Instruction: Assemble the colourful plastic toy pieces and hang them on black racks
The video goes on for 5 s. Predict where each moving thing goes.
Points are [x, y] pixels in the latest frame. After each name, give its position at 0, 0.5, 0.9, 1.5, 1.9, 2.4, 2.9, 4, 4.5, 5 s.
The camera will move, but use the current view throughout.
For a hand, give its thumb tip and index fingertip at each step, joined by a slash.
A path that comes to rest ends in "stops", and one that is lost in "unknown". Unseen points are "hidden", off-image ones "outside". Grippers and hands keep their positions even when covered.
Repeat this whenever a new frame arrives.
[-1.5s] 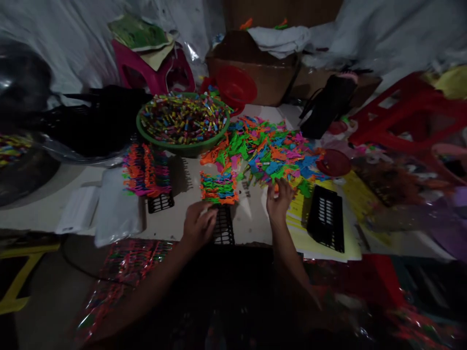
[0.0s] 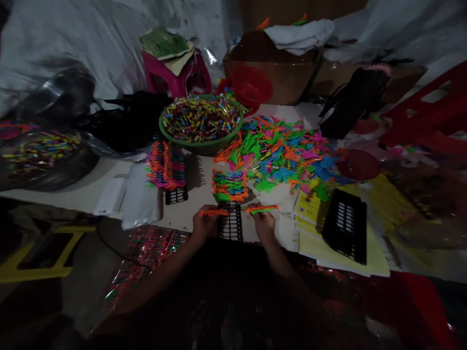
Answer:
orange toy piece: [214, 212] [221, 202] [218, 206] [225, 202] [224, 202] [222, 201] [222, 201] hidden hidden hidden
orange and green toy piece: [261, 208] [241, 203] [241, 203] [241, 203] [241, 202] [239, 203] [239, 203] hidden hidden hidden
green toy piece: hidden hidden hidden hidden [263, 187] [268, 199] [273, 213] [218, 207] [222, 208] [225, 207]
pink and green toy piece: hidden hidden hidden hidden hidden hidden hidden [251, 217] [244, 212] [245, 206]
left hand: [220, 214]/[221, 211] [223, 207]/[219, 206] [222, 208]/[219, 207] [224, 207]/[220, 207] [222, 208]/[220, 208] [230, 223]/[231, 223] [265, 219]/[262, 216] [218, 212]/[217, 210] stops
right hand: [254, 210]/[252, 207] [239, 206]/[241, 207] [239, 206]/[241, 206] [239, 207]/[241, 207] [239, 208]/[239, 208] [263, 201]/[255, 191] [293, 185]/[302, 188] [249, 218]/[241, 213] [245, 213]/[238, 209] [241, 211]/[242, 210]

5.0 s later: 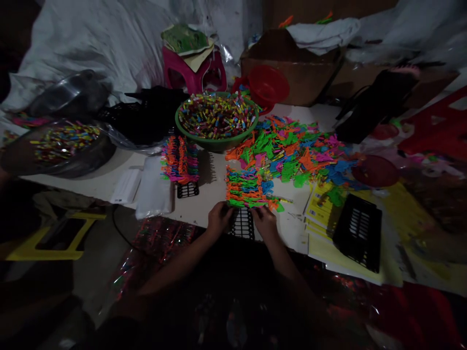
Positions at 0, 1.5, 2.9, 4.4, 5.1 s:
left hand: [232, 208]/[230, 207] [233, 208]/[230, 208] [241, 230]/[245, 224] [228, 215]/[225, 215] [230, 215]/[227, 214]
right hand: [252, 209]/[252, 208] [249, 210]/[249, 206] [317, 189]/[321, 196] [251, 217]/[251, 218] [249, 215]/[249, 217]

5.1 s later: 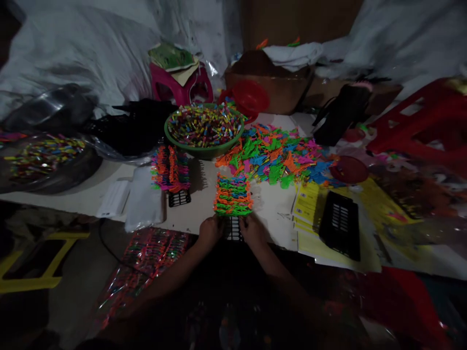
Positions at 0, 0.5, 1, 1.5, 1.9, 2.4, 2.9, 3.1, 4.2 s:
black rack with toy pieces: [233, 204] [234, 203] [232, 198] [232, 199] [235, 194] [236, 196] stops
green toy piece: [242, 212] [242, 209] [239, 202] [242, 201] [242, 201] [242, 201] hidden hidden hidden
blue toy piece: hidden hidden hidden hidden hidden hidden hidden [311, 197] [246, 205]
left hand: [222, 219]/[219, 219] [224, 215]/[221, 215] [222, 214]/[221, 215] [226, 223]/[221, 220] [229, 221]/[224, 218] [234, 228]/[236, 228] [250, 235]/[251, 236] [257, 227]/[258, 226] [224, 211]/[224, 208]
right hand: [241, 218]/[241, 220] [239, 215]/[241, 218] [240, 213]/[240, 216] [249, 168]/[251, 173] [274, 204]/[274, 206] [284, 205]/[284, 208] [287, 200]/[286, 202] [297, 209]/[293, 214] [241, 209]/[244, 211]

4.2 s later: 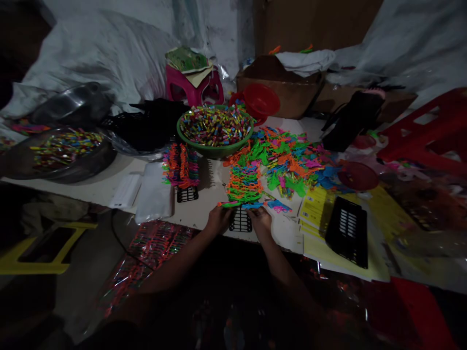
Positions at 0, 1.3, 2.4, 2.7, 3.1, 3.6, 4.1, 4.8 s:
blue and pink toy piece: [277, 205] [277, 205] [277, 205] [277, 205] [277, 205] [275, 203] [266, 227] [224, 213]
left hand: [230, 210]/[230, 207] [230, 215]/[229, 215] [231, 213]/[229, 215] [233, 214]/[229, 217] [233, 214]/[228, 218] [245, 242]/[246, 227] [257, 235]/[260, 232] [226, 218]/[225, 216]
right hand: [247, 209]/[250, 212] [249, 215]/[249, 215] [247, 216]/[248, 216] [249, 216]/[249, 217] [248, 216]/[249, 216] [273, 209]/[277, 202] [271, 223]/[265, 219] [270, 215]/[271, 214]

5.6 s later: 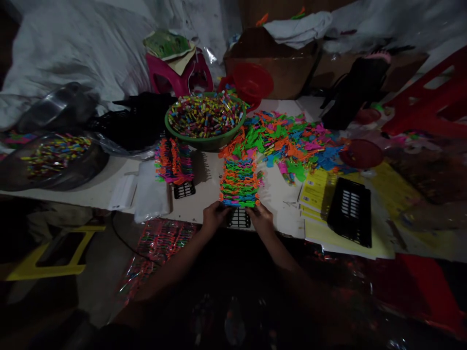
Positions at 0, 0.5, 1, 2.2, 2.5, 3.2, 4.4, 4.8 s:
pink toy piece: hidden hidden hidden [221, 205] [221, 210] [230, 201] [235, 201] [237, 202]
green toy gun piece: hidden hidden hidden [275, 196] [258, 208] [249, 202] hidden [247, 203]
left hand: [230, 208]/[227, 210] [230, 208]/[227, 209] [230, 205]/[228, 207] [225, 217]/[227, 212] [221, 215]/[221, 208] [228, 207]/[227, 204] stops
right hand: [247, 208]/[248, 206] [246, 208]/[248, 206] [262, 180]/[264, 181] [266, 212]/[265, 211] [253, 213]/[255, 210] [247, 206]/[250, 204] [229, 199]/[233, 198] [264, 201]/[262, 194]

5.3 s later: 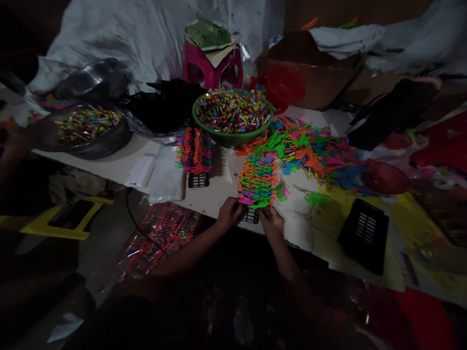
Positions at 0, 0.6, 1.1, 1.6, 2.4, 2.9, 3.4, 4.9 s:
green toy gun piece: [316, 198] [316, 198] [316, 198] [316, 198] [316, 198] [316, 198] [307, 191] [246, 202]
left hand: [241, 205]/[241, 202] [240, 205]/[240, 204] [241, 205]/[241, 204] [241, 205]/[242, 202] [241, 204]/[240, 204] [240, 204]/[238, 203] [247, 216]/[249, 211] [242, 220]/[241, 218]
right hand: [258, 209]/[260, 211] [259, 209]/[260, 208] [263, 208]/[264, 210] [262, 209]/[264, 212] [259, 210]/[259, 208] [257, 210]/[257, 208] [296, 197]/[292, 191] [330, 176]/[331, 183]

